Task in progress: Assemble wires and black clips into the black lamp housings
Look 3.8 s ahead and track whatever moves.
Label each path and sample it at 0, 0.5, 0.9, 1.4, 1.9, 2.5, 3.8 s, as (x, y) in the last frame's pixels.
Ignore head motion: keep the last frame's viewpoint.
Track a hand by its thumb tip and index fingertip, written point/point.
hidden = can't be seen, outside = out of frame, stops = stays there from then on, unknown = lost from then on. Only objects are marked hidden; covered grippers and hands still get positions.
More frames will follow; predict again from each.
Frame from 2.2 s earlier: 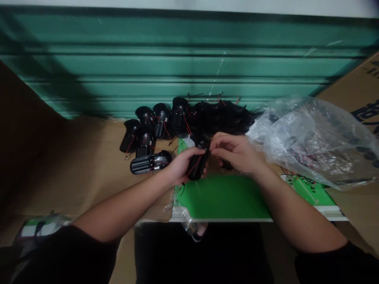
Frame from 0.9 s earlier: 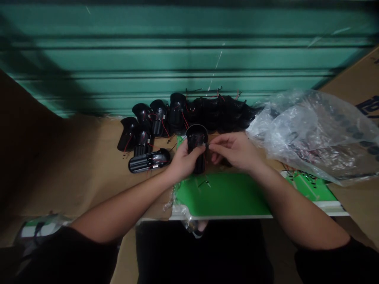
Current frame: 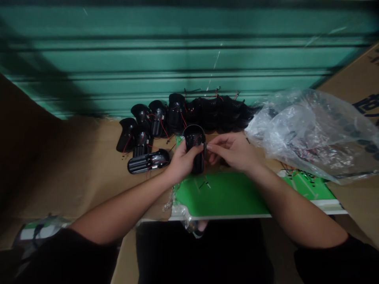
left hand: (205, 145)/(200, 145) (203, 146)/(200, 148) (201, 146)/(204, 155) (201, 147)/(203, 155) (202, 149)/(205, 156) (204, 151)/(206, 159) (209, 151)/(203, 146)
right hand: (204, 148)/(207, 149) (204, 151)/(208, 147) (205, 151)/(206, 146) (209, 150)/(209, 149) (210, 151)/(209, 151) (213, 153)/(212, 154) (207, 154)/(212, 152)

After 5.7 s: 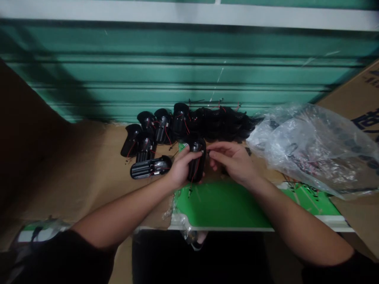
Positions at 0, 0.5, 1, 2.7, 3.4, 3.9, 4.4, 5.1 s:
left hand: (202, 152)/(200, 152) (205, 153)/(197, 148) (205, 153)/(197, 148) (209, 158)/(202, 153) (205, 154)/(198, 147) stops
right hand: (210, 154)/(207, 149) (208, 156)/(207, 151) (207, 156)/(208, 152) (210, 162)/(213, 160) (208, 160)/(211, 153) (208, 156)/(210, 152) (209, 156)/(211, 153) (207, 156)/(208, 155)

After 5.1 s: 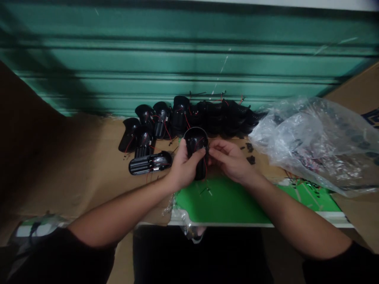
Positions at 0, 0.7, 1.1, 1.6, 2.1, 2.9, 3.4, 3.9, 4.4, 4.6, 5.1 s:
left hand: (208, 148)/(198, 145) (209, 149)/(198, 147) (210, 151)/(201, 147) (212, 154)/(202, 144) (208, 148)/(197, 145) (202, 152)/(199, 142) (203, 149)/(197, 145) (201, 147)/(197, 145) (204, 148)/(198, 147) stops
right hand: (208, 152)/(209, 150) (210, 154)/(209, 154) (211, 156)/(215, 158) (210, 159)/(218, 159) (207, 151)/(210, 156) (206, 156)/(207, 163) (207, 153)/(210, 163) (208, 154)/(207, 151) (210, 152)/(208, 150) stops

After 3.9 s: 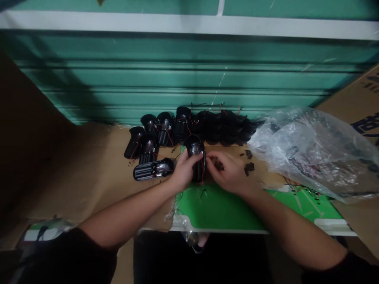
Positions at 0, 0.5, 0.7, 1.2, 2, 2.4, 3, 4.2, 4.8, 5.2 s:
black lamp housing with red wires: (196, 158) (197, 159) (198, 159) (197, 160) (199, 158) (170, 118) (182, 121) (183, 117) stops
black lamp housing with red wires: (154, 169) (154, 169) (154, 169) (154, 169) (154, 169) (154, 169) (154, 169) (202, 173) (201, 166) (200, 164)
left hand: (203, 153)/(199, 152) (205, 155)/(199, 153) (205, 156)/(200, 153) (207, 156)/(200, 155) (207, 156)/(201, 151) (178, 121)/(172, 115) (184, 133)/(173, 114) (209, 159)/(204, 147) (206, 162)/(208, 163) (206, 161)/(207, 162)
right hand: (209, 160)/(208, 157) (211, 159)/(209, 156) (212, 158)/(209, 156) (211, 158)/(211, 156) (212, 156)/(211, 155) (206, 164)/(204, 159) (199, 176)/(194, 170) (225, 167)/(230, 165) (228, 151)/(225, 149) (240, 156)/(238, 158)

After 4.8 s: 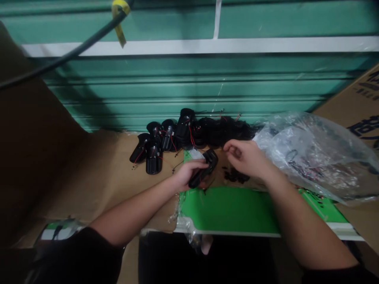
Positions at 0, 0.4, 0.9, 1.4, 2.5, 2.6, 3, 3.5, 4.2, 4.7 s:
small black clip: hidden hidden hidden (217, 162) hidden hidden hidden (209, 163) (208, 162) (213, 156)
right hand: (229, 155)/(226, 153) (241, 160)/(239, 161) (229, 167)/(229, 167) (220, 164)/(221, 163) (210, 170)/(210, 159) (210, 169)/(210, 158) (210, 168)/(212, 159) (210, 164)/(210, 161) (208, 167)/(210, 161) (215, 157)/(217, 158)

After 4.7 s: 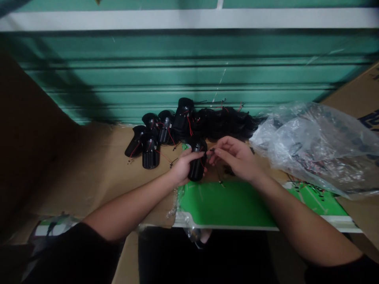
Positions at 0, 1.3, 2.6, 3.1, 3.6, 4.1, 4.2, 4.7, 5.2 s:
small black clip: (213, 150) (206, 155) (206, 153) (206, 154) (207, 153) hidden hidden hidden hidden
left hand: (205, 153)/(205, 154) (205, 151)/(203, 153) (205, 152)/(205, 152) (206, 153)/(205, 152) (207, 152)/(203, 151) (209, 151)/(202, 148) (209, 152)/(202, 148) (213, 156)/(204, 152) (214, 158)/(204, 154)
right hand: (215, 151)/(217, 151) (208, 157)/(207, 154) (207, 156)/(207, 151) (207, 157)/(208, 152) (208, 155)/(208, 152) (208, 154)/(209, 153) (208, 155)/(209, 153) (209, 161)/(216, 161) (208, 164)/(220, 163)

